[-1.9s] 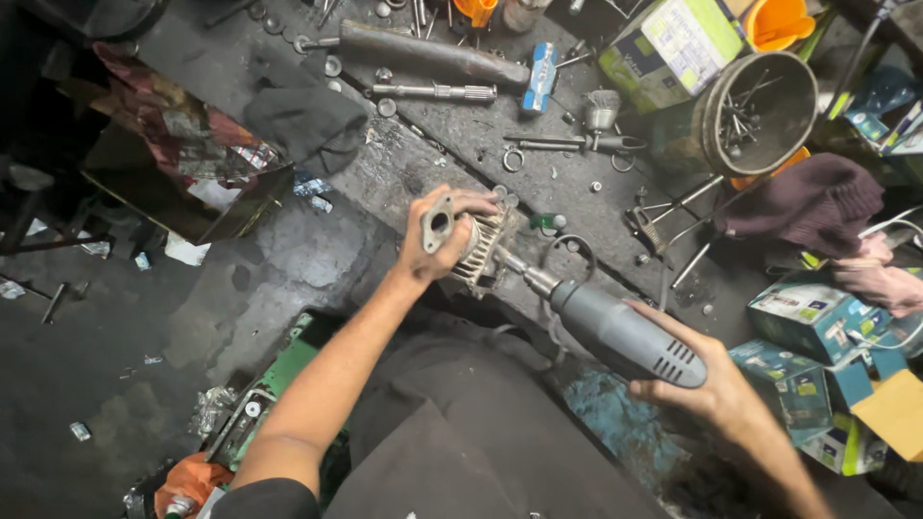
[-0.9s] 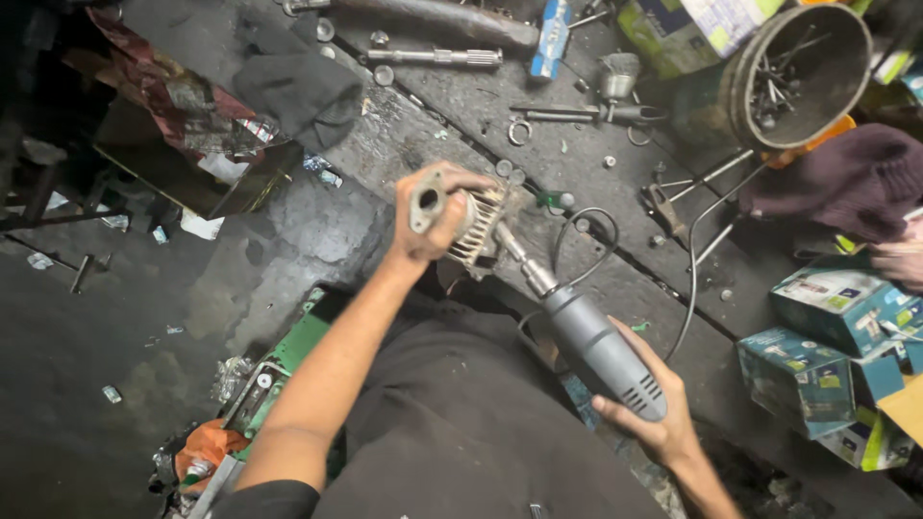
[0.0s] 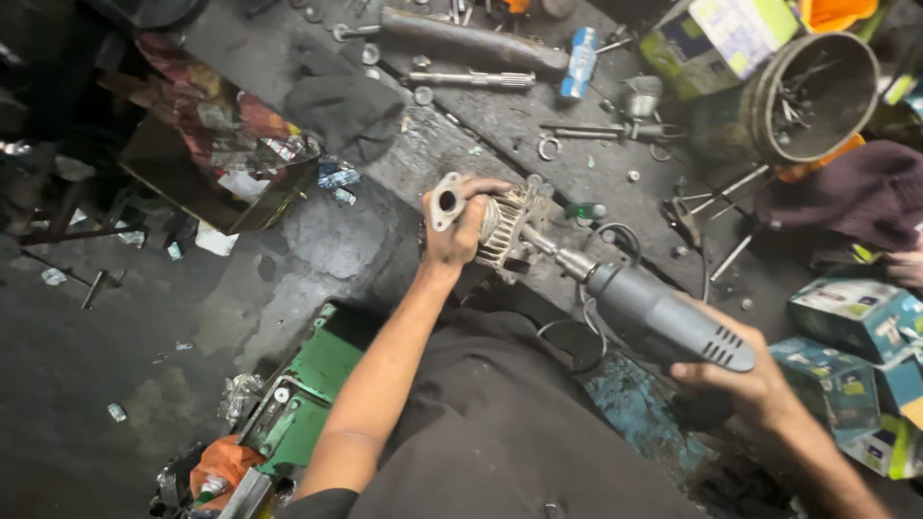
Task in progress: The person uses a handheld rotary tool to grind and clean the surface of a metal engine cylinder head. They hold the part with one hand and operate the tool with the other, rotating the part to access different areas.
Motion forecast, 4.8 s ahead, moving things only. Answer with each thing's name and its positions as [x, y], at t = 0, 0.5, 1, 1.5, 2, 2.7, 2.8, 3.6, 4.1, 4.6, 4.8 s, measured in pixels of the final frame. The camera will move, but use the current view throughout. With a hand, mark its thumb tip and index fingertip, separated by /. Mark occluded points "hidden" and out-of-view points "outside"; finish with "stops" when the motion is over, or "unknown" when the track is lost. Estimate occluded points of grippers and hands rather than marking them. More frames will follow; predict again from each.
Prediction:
metal engine cylinder head: [505, 228] [500, 241] [520, 230] stops
grey corded electric drill: [656, 314] [650, 318] [616, 356] [668, 370] [654, 360] [581, 233] [553, 211] [576, 337] [659, 352] [651, 257] [647, 178]
left hand: [481, 204]/[498, 190] [467, 224]/[486, 205] [517, 225]/[528, 206] [468, 199]/[498, 195] [401, 179]/[438, 176] [419, 159]/[444, 187] [423, 158]/[444, 185] [422, 166]/[438, 186] [401, 179]/[421, 180] [416, 187]/[427, 188] [421, 179]/[425, 186]
right hand: [675, 372]/[669, 300] [659, 389]/[659, 277] [657, 447]/[641, 319] [663, 433]/[685, 357] [662, 428]/[678, 343] [646, 283]/[604, 187] [621, 265]/[569, 180] [626, 414]/[606, 288] [679, 414]/[678, 339] [691, 310]/[665, 226] [703, 206]/[652, 163]

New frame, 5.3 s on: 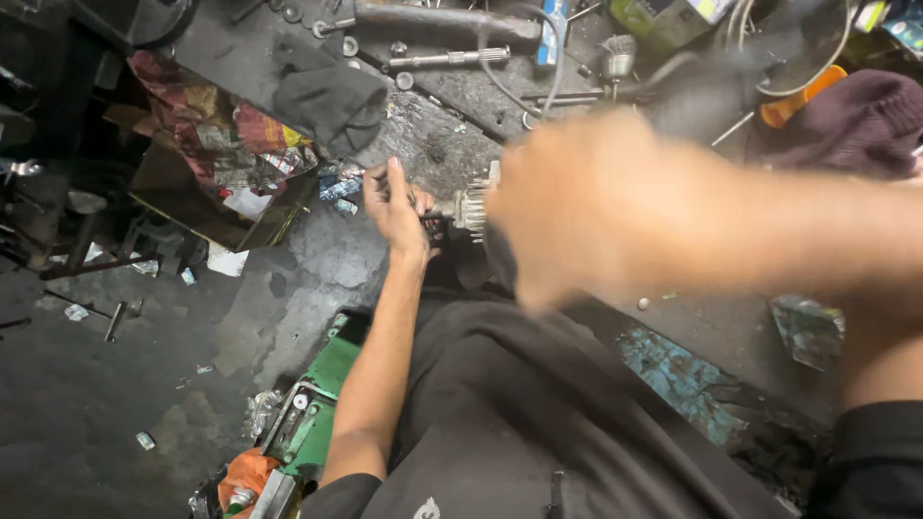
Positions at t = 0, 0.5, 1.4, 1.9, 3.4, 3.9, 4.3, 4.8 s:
metal engine cylinder head: [476, 209] [507, 203] [489, 199] [494, 205] [521, 169] [356, 127] [390, 142] [315, 190]
grey corded electric drill: [500, 252] [638, 296] [691, 240] [680, 245] [696, 241] stops
left hand: [393, 164]/[396, 171] [396, 169]/[400, 181] [388, 169]/[391, 178] [421, 207]/[430, 192] [463, 121]/[494, 131] [343, 91]/[360, 96] [416, 118]/[400, 73] [207, 186]/[252, 141]
right hand: [567, 271]/[585, 226] [645, 362]/[658, 267] [637, 277]/[699, 240] [654, 307]/[688, 245] [611, 230]/[615, 219] [540, 264]/[530, 251] [540, 272]/[528, 263] [536, 270]/[523, 260]

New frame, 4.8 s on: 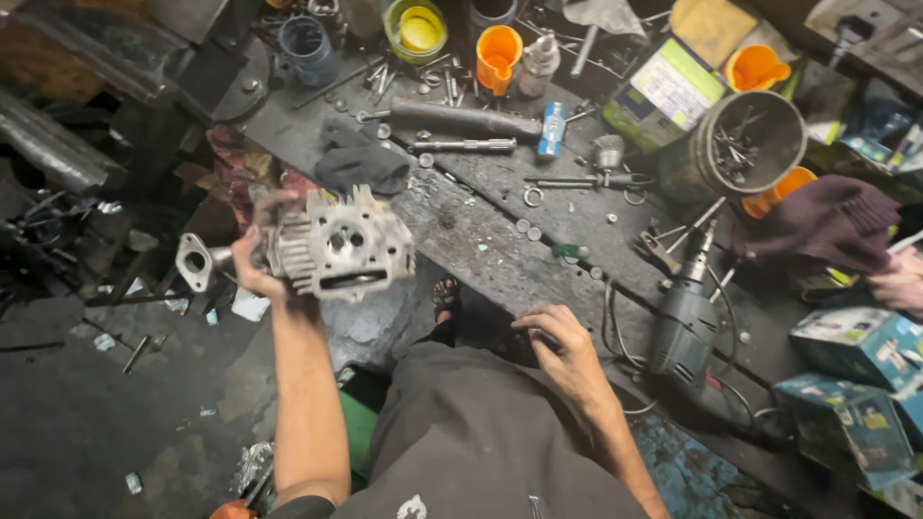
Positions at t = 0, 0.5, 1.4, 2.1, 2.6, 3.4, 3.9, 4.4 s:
metal engine cylinder head: [339, 245] [479, 311] [458, 288] [452, 252] [521, 267] [558, 256] [587, 252] [594, 246]
green-handled screwdriver: [570, 252] [570, 252] [570, 252] [570, 252] [570, 252] [684, 250] [770, 323] [643, 218]
left hand: [251, 235]/[294, 202] [451, 265]/[503, 271] [424, 311]/[462, 325] [425, 283]/[459, 300] [459, 269]/[488, 275] [489, 264]/[499, 248] [537, 301]/[534, 250] [561, 290]/[565, 241]
right hand: [532, 334]/[519, 324] [544, 338]/[548, 301] [488, 341]/[489, 323] [503, 328]/[521, 294] [599, 298]/[640, 268] [661, 255]/[667, 246] [806, 361]/[726, 331] [652, 206]/[623, 242]

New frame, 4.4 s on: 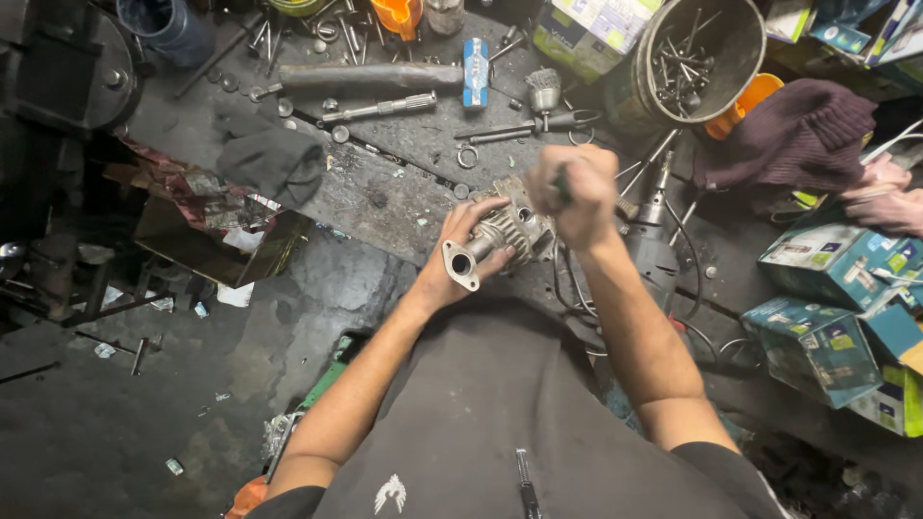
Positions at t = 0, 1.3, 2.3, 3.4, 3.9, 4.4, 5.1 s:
metal engine cylinder head: [511, 226] [510, 216] [513, 227] [530, 211] stops
green-handled screwdriver: [564, 183] [589, 333] [603, 285] [376, 139] [373, 159] [388, 162] [411, 166]
left hand: [509, 255]/[504, 202] [399, 237]/[436, 219] [490, 278]/[458, 204] [402, 148]/[392, 125] [400, 165]/[373, 130] [414, 186]/[412, 178] [509, 267]/[477, 174]
right hand: [577, 164]/[559, 202] [594, 357]/[578, 330] [632, 294]/[582, 292] [605, 261]/[661, 218] [643, 265]/[687, 249] [628, 245]/[651, 226] [557, 222]/[581, 182]

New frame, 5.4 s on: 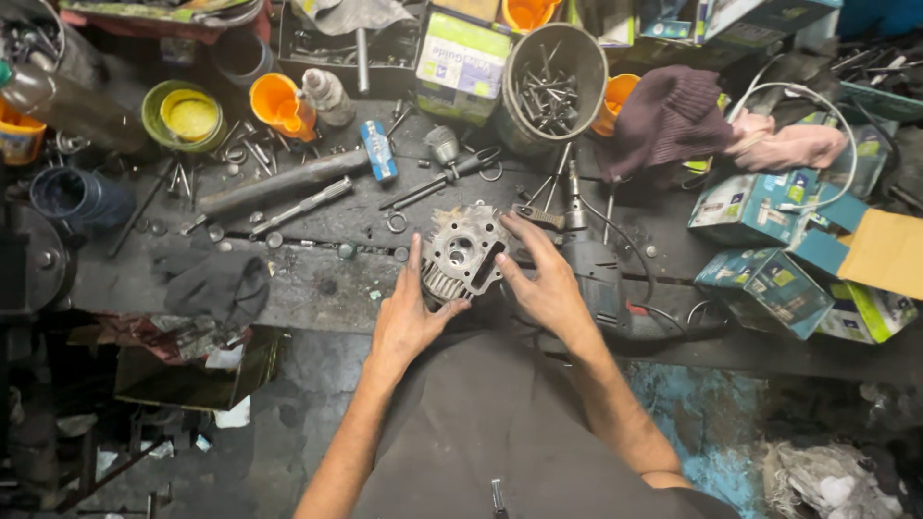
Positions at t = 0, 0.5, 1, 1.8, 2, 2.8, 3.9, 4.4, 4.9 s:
metal engine cylinder head: [464, 252] [470, 249] [464, 253] [437, 339] [444, 326] [455, 299] [455, 299] [448, 308] [414, 303]
grey corded electric drill: [593, 274] [593, 274] [593, 274] [593, 274] [593, 274] [593, 274] [593, 274] [591, 287] [663, 241]
left hand: [469, 307]/[408, 231] [469, 302]/[420, 232] [461, 300]/[406, 249] [398, 373]/[451, 382] [404, 351]/[452, 363] [401, 396]/[414, 388] [444, 385]/[399, 355] [476, 334]/[405, 326] [378, 344]/[391, 274]
right hand: [499, 260]/[507, 218] [492, 289]/[514, 228] [514, 296]/[535, 245] [548, 302]/[539, 279] [544, 308]/[533, 283] [449, 435]/[436, 406] [522, 368]/[524, 343] [570, 319]/[621, 258] [714, 269]/[708, 267]

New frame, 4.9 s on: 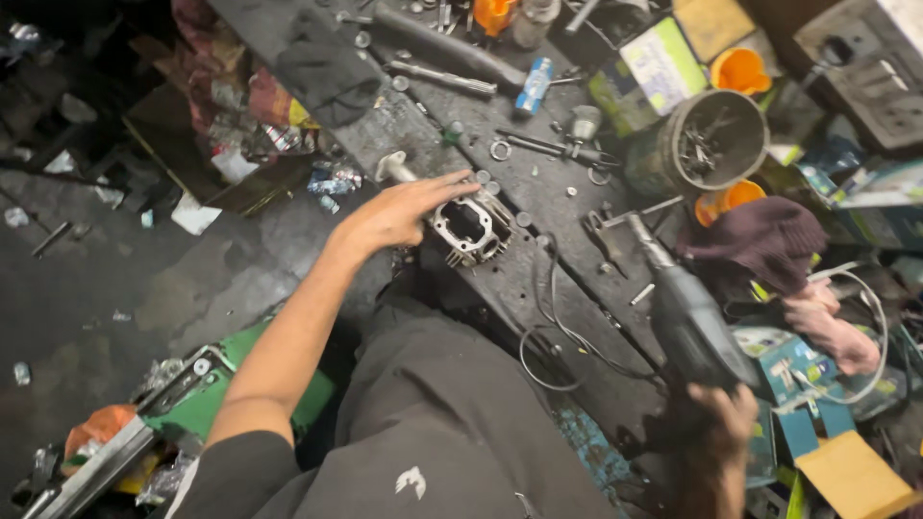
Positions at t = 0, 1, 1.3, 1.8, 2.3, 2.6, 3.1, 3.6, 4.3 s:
metal engine cylinder head: [466, 225] [469, 232] [470, 238] [472, 243] [469, 241] [471, 238] [501, 230] [503, 238] [504, 246]
grey corded electric drill: [695, 329] [606, 371] [586, 345] [571, 347] [578, 352] [635, 400] [623, 393] [584, 391] [565, 369]
left hand: [412, 233]/[474, 185] [428, 267]/[453, 185] [462, 278]/[476, 182] [455, 281]/[477, 194] [451, 277]/[472, 189] [428, 256]/[490, 198] [492, 267]/[458, 207] [488, 289]/[483, 189] [486, 294]/[488, 199]
right hand: [704, 389]/[698, 387] [642, 435]/[637, 370] [625, 419]/[614, 336] [597, 416]/[592, 318] [608, 424]/[601, 344] [668, 503]/[659, 425] [635, 483]/[635, 406] [596, 472]/[610, 390] [573, 459]/[593, 361]

